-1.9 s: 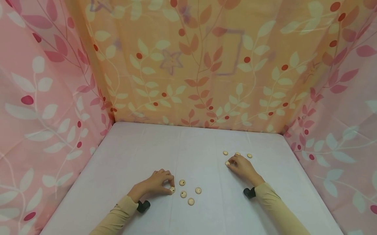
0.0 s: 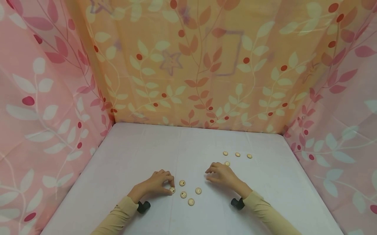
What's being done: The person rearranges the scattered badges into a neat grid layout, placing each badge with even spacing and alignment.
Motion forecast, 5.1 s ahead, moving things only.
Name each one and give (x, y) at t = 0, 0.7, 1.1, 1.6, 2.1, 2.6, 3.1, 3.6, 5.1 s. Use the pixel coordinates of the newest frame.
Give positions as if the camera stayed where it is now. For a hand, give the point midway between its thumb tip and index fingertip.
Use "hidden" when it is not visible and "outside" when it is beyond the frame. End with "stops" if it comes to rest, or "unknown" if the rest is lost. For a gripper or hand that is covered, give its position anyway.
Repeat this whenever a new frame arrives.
round cream badge: (199, 191) (199, 191) (198, 191) (198, 191) (198, 191) (200, 189) (205, 185) (215, 177) (237, 167)
right hand: (206, 178) (199, 189) (197, 191) (198, 193) (198, 193) (199, 191) (205, 187) (214, 180) (237, 169)

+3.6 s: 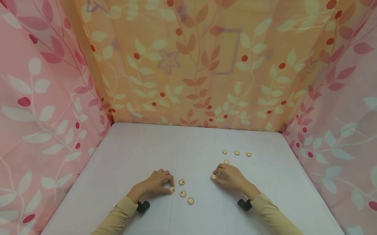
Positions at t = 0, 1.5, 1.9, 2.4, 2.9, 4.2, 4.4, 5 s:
round cream badge: (214, 176) (236, 165) (238, 164) stops
right hand: (213, 179) (236, 167) (238, 165) (239, 165) (239, 164) (222, 168) (217, 170) (204, 178)

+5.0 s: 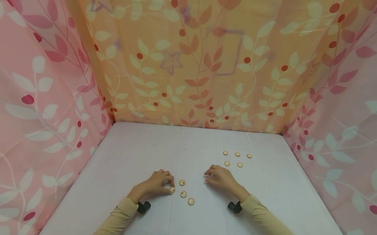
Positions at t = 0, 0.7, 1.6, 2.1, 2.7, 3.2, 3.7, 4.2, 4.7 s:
round cream badge: (191, 202) (191, 202) (191, 202) (191, 202) (195, 198) (203, 191) (212, 182) (223, 176) (236, 170)
right hand: (205, 179) (193, 194) (190, 203) (190, 204) (194, 200) (202, 193) (211, 183) (223, 178) (236, 172)

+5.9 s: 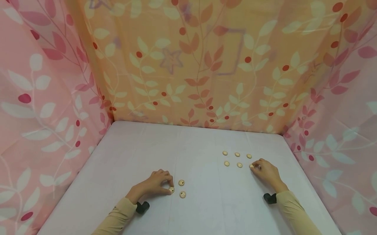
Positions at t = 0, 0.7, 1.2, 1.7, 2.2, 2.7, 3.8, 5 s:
right hand: (252, 168) (252, 166) (243, 166) (233, 168) (220, 173) (206, 180) (185, 196) (182, 198)

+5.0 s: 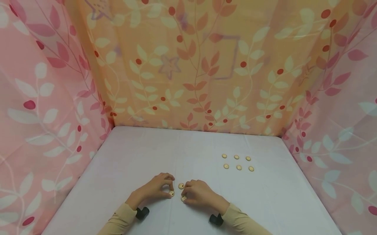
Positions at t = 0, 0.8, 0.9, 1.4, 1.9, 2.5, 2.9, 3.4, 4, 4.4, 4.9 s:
round cream badge with dark spot: (184, 198) (188, 196) (190, 195) (199, 191) (209, 187) (222, 181) (226, 179) stops
right hand: (182, 201) (187, 198) (188, 197) (198, 193) (208, 188) (220, 182) (225, 181) (228, 181) (226, 179) (215, 179) (202, 182)

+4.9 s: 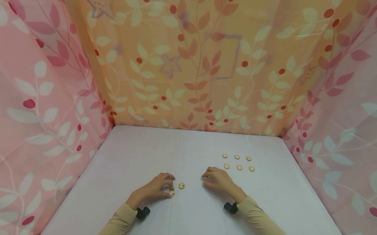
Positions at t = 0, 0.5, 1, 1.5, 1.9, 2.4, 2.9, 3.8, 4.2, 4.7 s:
round cream badge with dark spot: (181, 186) (181, 186) (181, 186) (181, 186) (181, 186) (182, 186) (188, 181) (211, 175) (222, 175) (234, 176)
right hand: (202, 182) (192, 184) (185, 185) (180, 188) (180, 189) (180, 189) (187, 184) (211, 177) (222, 177) (234, 178)

